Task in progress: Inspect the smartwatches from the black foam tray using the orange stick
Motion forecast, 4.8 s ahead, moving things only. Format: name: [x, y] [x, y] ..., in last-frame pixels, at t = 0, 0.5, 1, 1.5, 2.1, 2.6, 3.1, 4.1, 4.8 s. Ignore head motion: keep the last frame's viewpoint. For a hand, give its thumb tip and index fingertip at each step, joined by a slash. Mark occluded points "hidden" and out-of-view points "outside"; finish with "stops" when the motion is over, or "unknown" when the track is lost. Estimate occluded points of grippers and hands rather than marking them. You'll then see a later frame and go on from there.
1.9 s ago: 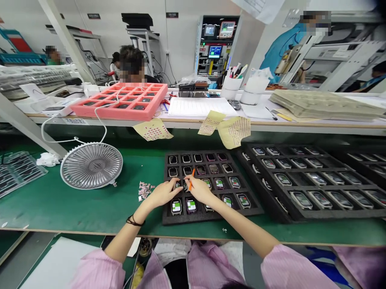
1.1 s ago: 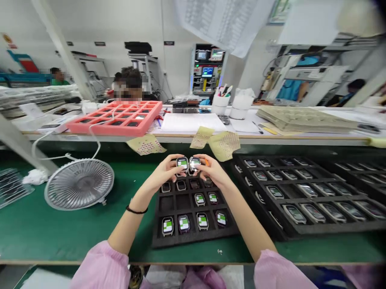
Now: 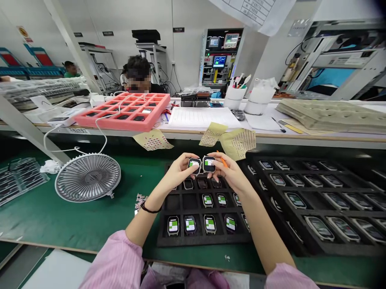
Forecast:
left hand: [201, 165]/[198, 159] [198, 161]/[198, 159] [197, 161]/[200, 159] [201, 168]/[198, 157] [196, 159]/[198, 157] [197, 161]/[198, 158] [199, 166]/[197, 155] [198, 162]/[196, 156] [195, 157]/[197, 157]
right hand: [212, 160]/[208, 157] [211, 162]/[209, 157] [215, 159]/[209, 158] [210, 165]/[208, 156] [209, 163]/[208, 157] [211, 161]/[208, 157] [209, 168]/[208, 155] [215, 158]/[211, 156] [214, 157]/[210, 158]

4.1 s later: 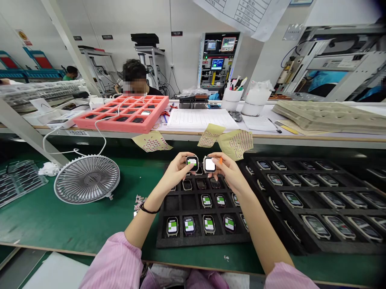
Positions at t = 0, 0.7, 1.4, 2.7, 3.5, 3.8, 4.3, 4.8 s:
orange stick: [219, 161] [220, 160] [218, 161] [222, 160] [221, 156] [222, 156] [219, 158] [211, 163]
silver smartwatch: [192, 163] [192, 165] [192, 162] [191, 168] [193, 162] [193, 162] [191, 162] [196, 171]
left hand: [196, 163]/[194, 157] [193, 158]/[195, 158] [198, 167]/[195, 156] [198, 163]/[195, 163] [194, 164]/[195, 153] [194, 164]/[195, 153] [198, 172]/[195, 154] [196, 175]/[203, 165]
right hand: [212, 159]/[208, 157] [212, 158]/[208, 159] [207, 167]/[207, 155] [211, 160]/[213, 160] [213, 163]/[211, 151] [213, 161]/[212, 152] [212, 158]/[209, 155] [201, 168]/[198, 159]

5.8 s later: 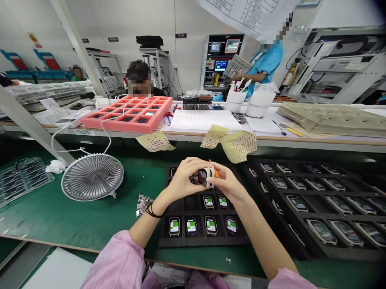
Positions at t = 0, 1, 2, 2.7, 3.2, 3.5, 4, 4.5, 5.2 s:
orange stick: [217, 172] [251, 173] [251, 179] [250, 181] [255, 180] [255, 182] [257, 185] [261, 189] [237, 190]
silver smartwatch: [203, 177] [199, 172] [199, 170] [200, 171] [201, 172] [200, 173] [201, 173] [154, 181] [173, 202]
silver smartwatch: [210, 176] [207, 171] [206, 169] [207, 170] [208, 171] [208, 171] [208, 172] [178, 179] [154, 184]
left hand: [209, 183]/[213, 169] [206, 180]/[207, 162] [208, 179]/[205, 161] [208, 179]/[208, 162] [208, 180]/[208, 162] [207, 180]/[207, 162] [209, 180]/[208, 162] [157, 188]/[155, 179] [181, 206]/[176, 196]
right hand: [205, 181]/[201, 167] [258, 165]/[232, 175] [244, 170]/[223, 176] [243, 172]/[221, 177] [249, 171]/[227, 177] [246, 172]/[225, 178] [246, 174]/[225, 180] [254, 178]/[231, 182] [230, 187]/[226, 192]

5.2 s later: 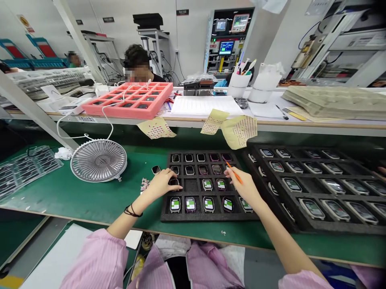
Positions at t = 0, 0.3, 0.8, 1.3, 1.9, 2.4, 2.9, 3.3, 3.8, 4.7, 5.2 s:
orange stick: [234, 173] [228, 178] [224, 179] [236, 171] [229, 144] [223, 145] [221, 147] stops
silver smartwatch: [207, 185] [207, 185] [209, 185] [210, 184] [198, 151] [195, 150] stops
purple smartwatch: [221, 184] [221, 184] [221, 182] [224, 172] [215, 146] [211, 146] [208, 145] [209, 146] [209, 145] [207, 144] [208, 148]
left hand: [181, 187]/[177, 179] [188, 180]/[182, 182] [210, 180]/[208, 181] [207, 176]/[210, 177] [201, 154]/[201, 147] [199, 148]/[198, 146] [197, 146]/[198, 145] [196, 146]/[199, 145] [196, 147]/[198, 143] [197, 147]/[197, 143] [193, 143]/[197, 144]
right hand: [228, 170]/[224, 175] [225, 178]/[220, 180] [221, 177]/[215, 178] [227, 167]/[220, 167] [218, 141]/[212, 141] [213, 143]/[208, 144] [211, 149]/[206, 143] [210, 149]/[207, 144] [213, 145]/[208, 143] [210, 150]/[206, 143] [211, 145]/[207, 146]

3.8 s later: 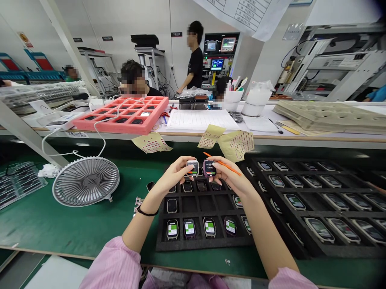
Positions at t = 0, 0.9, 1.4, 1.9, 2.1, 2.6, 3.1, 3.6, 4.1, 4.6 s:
left hand: [195, 166]/[196, 160] [195, 166]/[195, 160] [192, 161]/[195, 161] [197, 168]/[195, 157] [193, 163]/[195, 158] [193, 163]/[195, 159] [193, 161]/[196, 162] [198, 169]/[198, 159] [193, 162]/[195, 164] [201, 176]/[198, 164]
right hand: [213, 164]/[207, 161] [210, 169]/[205, 161] [210, 163]/[206, 163] [207, 172]/[206, 161] [210, 166]/[206, 162] [210, 166]/[205, 162] [209, 174]/[205, 161] [211, 162]/[209, 162] [209, 170]/[207, 161] [210, 163]/[211, 162]

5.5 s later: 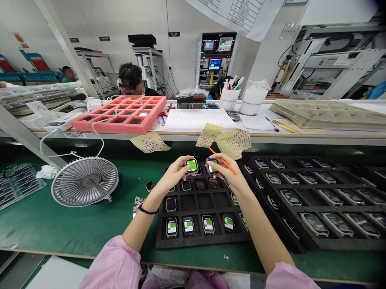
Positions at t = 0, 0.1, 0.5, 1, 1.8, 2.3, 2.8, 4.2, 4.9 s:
orange stick: [223, 161] [223, 161] [221, 161] [220, 161] [210, 169] [217, 173] [220, 175] [253, 189] [249, 189]
silver smartwatch: [192, 165] [191, 165] [188, 167] [188, 168] [194, 175] [199, 177] [199, 179] [197, 175] [198, 175]
purple smartwatch: [212, 166] [212, 164] [209, 165] [208, 166] [200, 172] [206, 175] stops
left hand: [193, 166]/[194, 158] [194, 168]/[193, 158] [195, 163]/[192, 161] [194, 163]/[192, 161] [196, 179]/[200, 169] [202, 182]/[207, 167] [202, 182]/[208, 168] [200, 182]/[203, 163] [199, 182]/[204, 164]
right hand: [208, 162]/[210, 160] [207, 166]/[210, 159] [206, 168]/[207, 160] [209, 160]/[206, 160] [200, 169]/[194, 165] [206, 178]/[198, 167] [201, 180]/[195, 165] [243, 180]/[222, 181] [237, 179]/[217, 183]

